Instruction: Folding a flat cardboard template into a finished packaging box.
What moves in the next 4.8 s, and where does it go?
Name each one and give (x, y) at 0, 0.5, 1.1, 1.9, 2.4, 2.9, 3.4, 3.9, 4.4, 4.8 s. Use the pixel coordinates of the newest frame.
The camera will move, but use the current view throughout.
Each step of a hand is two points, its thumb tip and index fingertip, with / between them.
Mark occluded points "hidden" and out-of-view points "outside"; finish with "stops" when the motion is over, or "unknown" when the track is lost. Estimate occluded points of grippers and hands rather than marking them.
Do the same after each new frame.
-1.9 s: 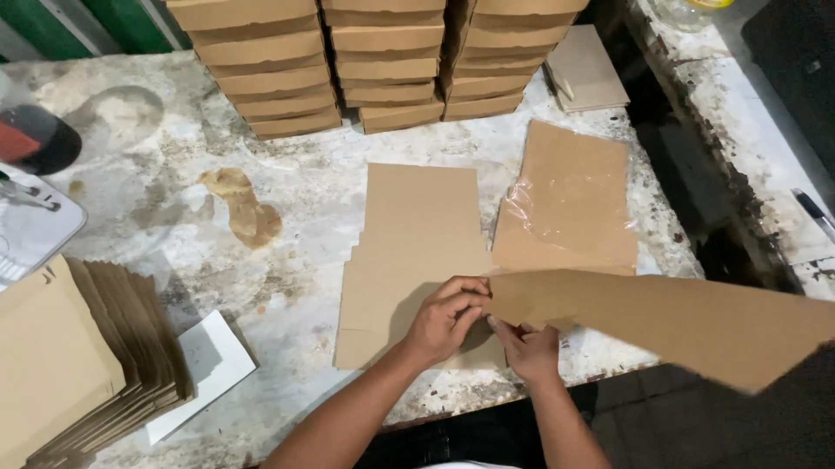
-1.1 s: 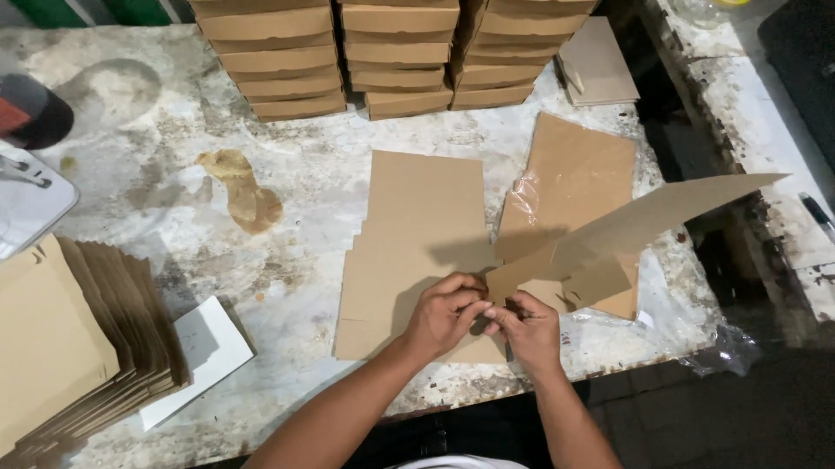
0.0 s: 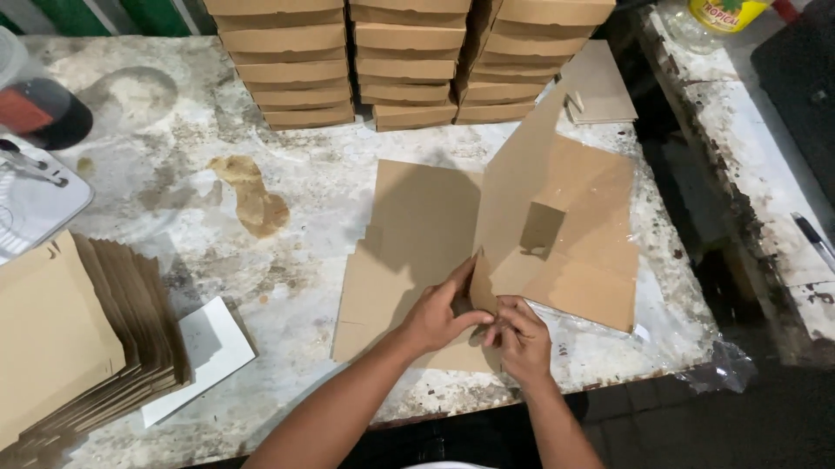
brown cardboard box template: (519, 228) (508, 211) (531, 219) (500, 213) (460, 200) (459, 191) (422, 235) (428, 245) (425, 247) (421, 246)
left hand: (490, 317)/(476, 255) (490, 316)/(466, 250) (491, 304)/(484, 252) (418, 254)/(418, 227) (415, 251)/(414, 221) (474, 230)/(461, 217) (453, 232)/(451, 224) (470, 250)/(474, 246) (482, 254)/(481, 270) (490, 259)/(489, 253)
right hand: (505, 318)/(490, 319) (493, 303)/(489, 297) (483, 300)/(488, 313) (536, 285)/(550, 248) (501, 229)/(507, 194) (488, 253)/(498, 221) (482, 248)/(484, 252) (485, 245)/(480, 259) (485, 240)/(481, 255) (485, 242)/(486, 256)

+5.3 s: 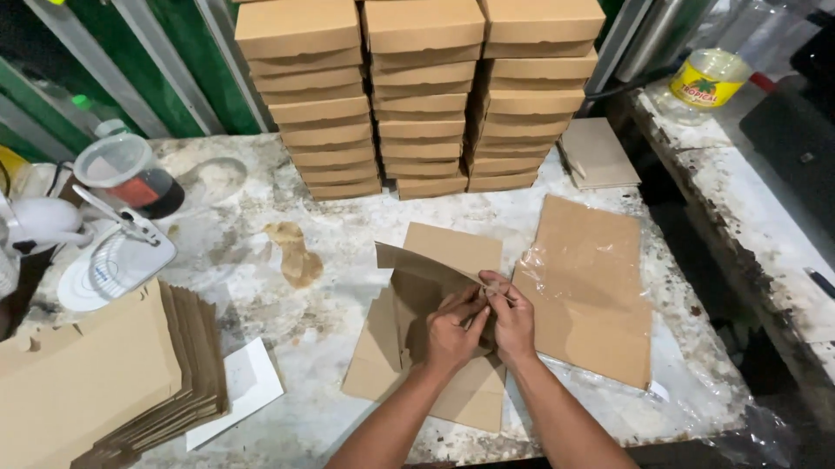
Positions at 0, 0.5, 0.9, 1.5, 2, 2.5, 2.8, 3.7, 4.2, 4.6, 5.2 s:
left hand: (488, 306)/(487, 299) (468, 300)/(474, 292) (468, 299)/(475, 292) (470, 300)/(477, 293) (472, 298)/(475, 294) (465, 289)/(466, 275) (465, 300)/(468, 305) (459, 290)/(467, 283) (468, 295)/(471, 302) (468, 294)/(475, 293) (467, 292)/(472, 292)
right hand: (487, 291)/(487, 302) (487, 293)/(479, 292) (490, 297)/(484, 287) (484, 296)/(487, 308) (480, 298)/(486, 305) (487, 298)/(482, 288) (495, 291)/(489, 283) (497, 301)/(494, 281) (510, 292)/(500, 280) (503, 293)/(500, 281) (501, 292)/(499, 277)

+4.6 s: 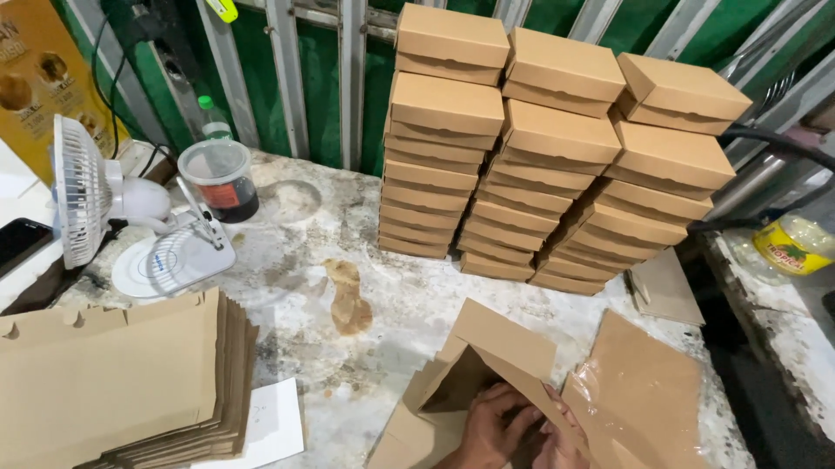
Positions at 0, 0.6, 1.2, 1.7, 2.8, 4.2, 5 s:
brown cardboard box template: (489, 382) (486, 373) (493, 380) (493, 383) (495, 387) (503, 402) (495, 389)
left hand: (535, 406)/(541, 406) (534, 404)/(538, 404) (530, 401)/(538, 403) (531, 407)/(539, 402) (532, 411)/(543, 399) (542, 423)/(543, 413) (539, 425)/(541, 426)
right hand: (550, 403)/(547, 388) (552, 404)/(548, 385) (551, 411)/(547, 390) (546, 404)/(542, 385) (555, 403)/(545, 388) (550, 415)/(544, 418) (550, 406)/(541, 391)

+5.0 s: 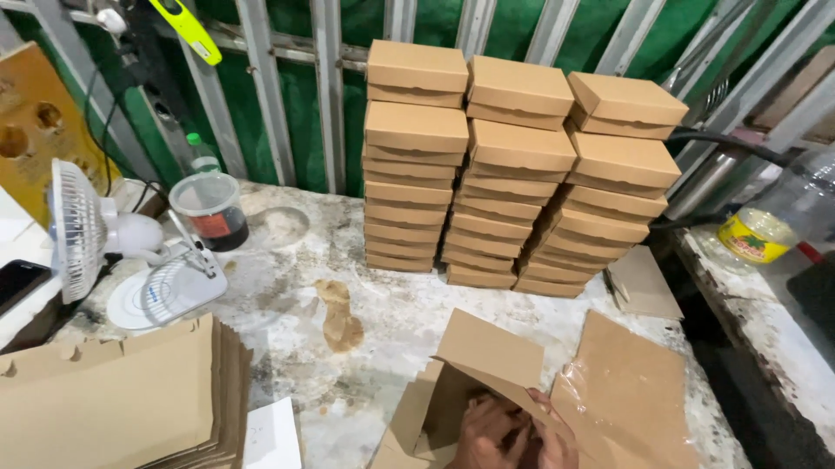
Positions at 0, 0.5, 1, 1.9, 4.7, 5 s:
brown cardboard box template: (483, 393) (480, 401) (489, 423) (475, 388) (512, 375) (514, 375)
left hand: (523, 422)/(526, 423) (519, 421)/(519, 429) (491, 400)/(525, 399) (516, 413)/(519, 395) (498, 384)/(475, 358) (496, 385)/(477, 358)

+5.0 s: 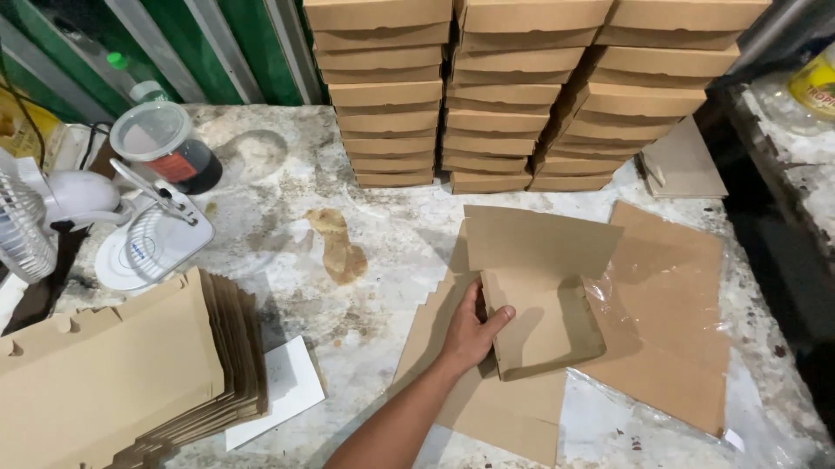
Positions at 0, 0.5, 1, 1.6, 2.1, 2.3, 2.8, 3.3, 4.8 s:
brown cardboard box template: (538, 293) (537, 296) (531, 293) (537, 291) (538, 301) (533, 294) (531, 302) (578, 351) (602, 342)
left hand: (519, 308)/(496, 278) (518, 308)/(492, 278) (506, 309)/(487, 277) (507, 310)/(499, 281) (510, 313)/(495, 282) (506, 305)/(489, 278) (502, 314)/(484, 281) (497, 347)/(508, 320) (513, 334)/(505, 347)

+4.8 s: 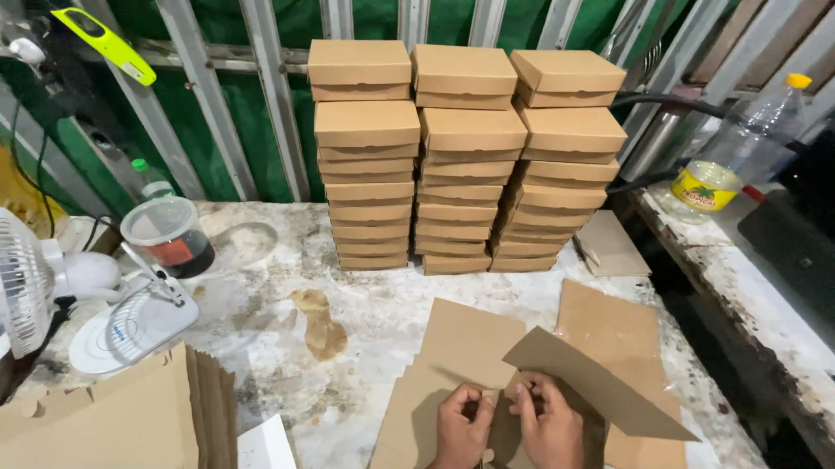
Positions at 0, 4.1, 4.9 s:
brown cardboard box template: (568, 397) (524, 328) (532, 326)
left hand: (490, 398)/(483, 413) (469, 310)/(476, 296) (462, 302)/(436, 335)
right hand: (521, 390)/(523, 385) (538, 346)/(533, 341) (593, 313)/(575, 284)

